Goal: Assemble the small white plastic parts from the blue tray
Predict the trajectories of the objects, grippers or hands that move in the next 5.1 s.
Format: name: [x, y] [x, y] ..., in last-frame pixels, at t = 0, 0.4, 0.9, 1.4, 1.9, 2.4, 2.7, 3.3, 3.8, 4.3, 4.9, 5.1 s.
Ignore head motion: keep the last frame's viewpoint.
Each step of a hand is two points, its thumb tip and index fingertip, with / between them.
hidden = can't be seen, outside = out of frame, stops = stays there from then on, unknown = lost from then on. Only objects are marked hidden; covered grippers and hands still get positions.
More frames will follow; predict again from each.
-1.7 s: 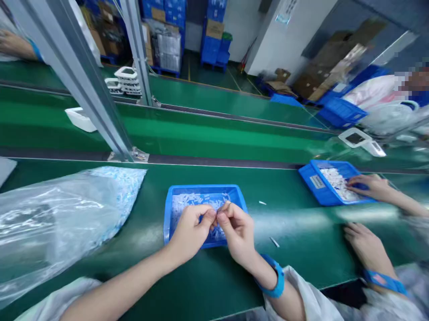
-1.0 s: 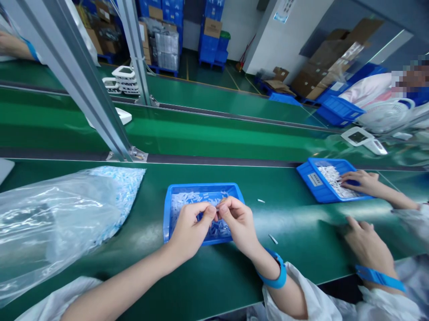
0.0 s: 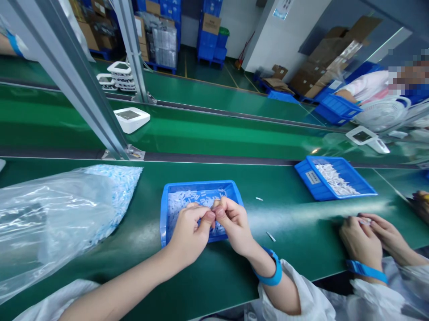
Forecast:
small white plastic part: [212, 210] [219, 212] [234, 213] [227, 221] [215, 219] [217, 211] [258, 194] [259, 182] stops
small white plastic part: hidden hidden hidden hidden hidden hidden hidden hidden hidden [208, 212] [210, 207] [216, 206]
left hand: [215, 209]/[213, 231] [219, 208]/[216, 231] [226, 214]/[226, 227] [225, 217]/[224, 239] [214, 216]/[210, 235] [215, 207]/[214, 227] [216, 207]/[217, 211] [200, 223]/[204, 224] [198, 224]/[202, 226] [205, 215]/[206, 217] [211, 211]/[212, 212] [221, 208]/[214, 220]
right hand: [217, 208]/[221, 220] [224, 207]/[223, 216] [237, 213]/[240, 213] [230, 222]/[234, 228] [219, 219]/[225, 233] [227, 202]/[228, 214] [264, 189]/[259, 187] [229, 218]/[225, 222] [225, 216]/[221, 220] [213, 206]/[207, 211] [214, 205]/[211, 212] [218, 204]/[219, 214]

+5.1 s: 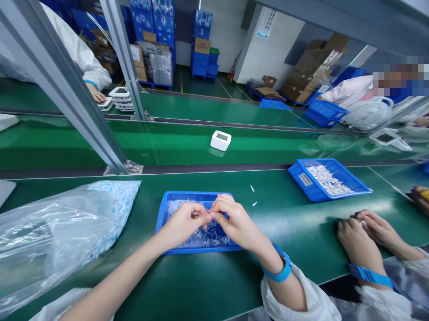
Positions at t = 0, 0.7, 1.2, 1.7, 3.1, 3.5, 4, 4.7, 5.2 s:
small white plastic part: [208, 212] [210, 206] [210, 208] [211, 209] [212, 207] [211, 208] [211, 210] [212, 211] [230, 202]
left hand: [213, 214]/[207, 226] [211, 199]/[206, 220] [210, 202]/[206, 221] [211, 203]/[207, 222] [211, 201]/[210, 222] [211, 206]/[208, 223] [211, 207]/[208, 228] [210, 209]/[210, 225] [214, 207]/[217, 217]
right hand: [210, 211]/[211, 220] [216, 199]/[220, 211] [213, 203]/[218, 213] [214, 203]/[220, 214] [214, 203]/[218, 215] [213, 205]/[217, 217] [211, 208]/[216, 220] [216, 209]/[217, 213] [233, 198]/[237, 206]

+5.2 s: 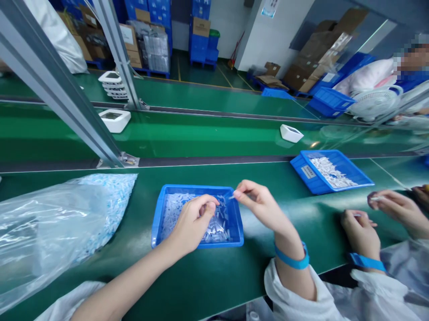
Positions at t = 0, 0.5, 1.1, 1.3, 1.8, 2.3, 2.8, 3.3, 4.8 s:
small white plastic part: [231, 196] [258, 215] [307, 250] stops
left hand: [214, 201]/[218, 211] [199, 215]/[203, 213] [194, 213]/[199, 218] [199, 207]/[202, 213] [207, 198]/[202, 212] [212, 196]/[208, 216] [213, 200]/[209, 220] [211, 202]/[206, 221] [209, 201]/[208, 220]
right hand: [235, 192]/[239, 200] [222, 213]/[219, 220] [229, 217]/[220, 216] [228, 210]/[218, 212] [209, 206]/[203, 209] [218, 202]/[217, 206] [219, 202]/[221, 213] [215, 207]/[215, 220] [214, 205]/[214, 204]

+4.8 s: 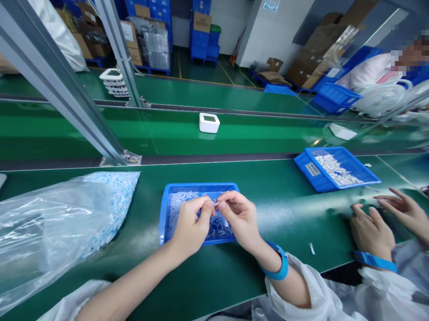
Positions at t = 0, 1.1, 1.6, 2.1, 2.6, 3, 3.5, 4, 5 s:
small white plastic part: [216, 204] [214, 205] [227, 191] [234, 185] [268, 198] stops
left hand: [214, 199]/[212, 218] [210, 198]/[211, 218] [212, 194]/[217, 207] [203, 195]/[207, 192] [203, 216]/[212, 212] [200, 218]/[206, 216] [197, 210]/[202, 212] [194, 215]/[199, 211] [210, 193]/[211, 205]
right hand: [219, 202]/[219, 202] [216, 205]/[217, 206] [233, 189]/[235, 194] [238, 187]/[233, 187] [235, 214]/[226, 220] [232, 219]/[224, 224] [237, 221]/[229, 221] [233, 224]/[230, 231] [216, 190]/[210, 190]

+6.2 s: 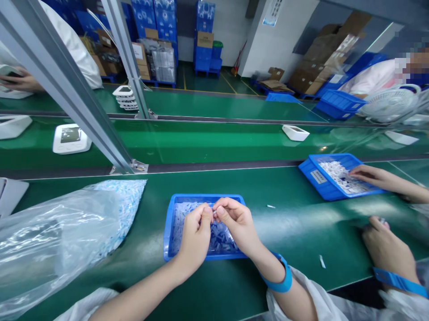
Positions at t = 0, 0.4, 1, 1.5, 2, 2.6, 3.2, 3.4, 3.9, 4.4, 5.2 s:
small white plastic part: [213, 211] [215, 212] [212, 212] [214, 211] [215, 213] [216, 212] [218, 214] [221, 219] [224, 212] [217, 218] [263, 190]
left hand: [211, 204]/[211, 224] [211, 205]/[211, 225] [211, 208]/[209, 228] [210, 203]/[210, 223] [213, 207]/[212, 227] [212, 205]/[214, 225] [216, 212]/[219, 228] [223, 217]/[219, 236] [219, 210]/[218, 223] [214, 214]/[214, 228] [219, 213]/[224, 211]
right hand: [216, 207]/[214, 209] [219, 207]/[221, 217] [216, 211]/[219, 224] [214, 209]/[218, 219] [216, 209]/[223, 220] [220, 209]/[218, 214] [219, 213]/[222, 221] [217, 220]/[223, 228] [224, 212]/[222, 212] [221, 216]/[227, 227] [266, 189]/[263, 192]

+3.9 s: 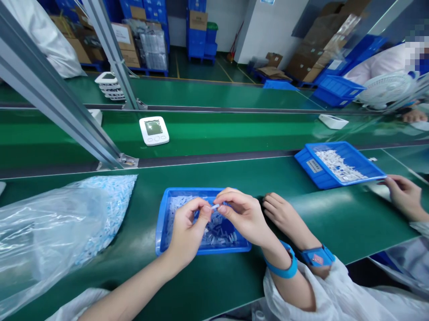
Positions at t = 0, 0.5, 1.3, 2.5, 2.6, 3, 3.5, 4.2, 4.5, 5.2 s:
small white plastic part: [214, 207] [208, 213] [258, 182] [275, 179] stops
small white plastic part: hidden hidden hidden [208, 209] [208, 200] [208, 203] [217, 209] [216, 211] [211, 209] [217, 208]
left hand: [211, 204]/[211, 218] [206, 208]/[207, 222] [212, 207]/[217, 204] [203, 210]/[205, 215] [203, 206]/[205, 209] [207, 205]/[209, 208] [214, 203]/[214, 218] [215, 207]/[216, 225] [209, 207]/[214, 222] [215, 207]/[216, 226]
right hand: [216, 207]/[214, 206] [213, 211]/[219, 222] [261, 180]/[258, 183] [211, 207]/[211, 213] [210, 198]/[206, 203] [208, 200]/[207, 203] [221, 198]/[224, 211] [220, 205]/[224, 218] [215, 207]/[218, 221] [221, 203]/[226, 218]

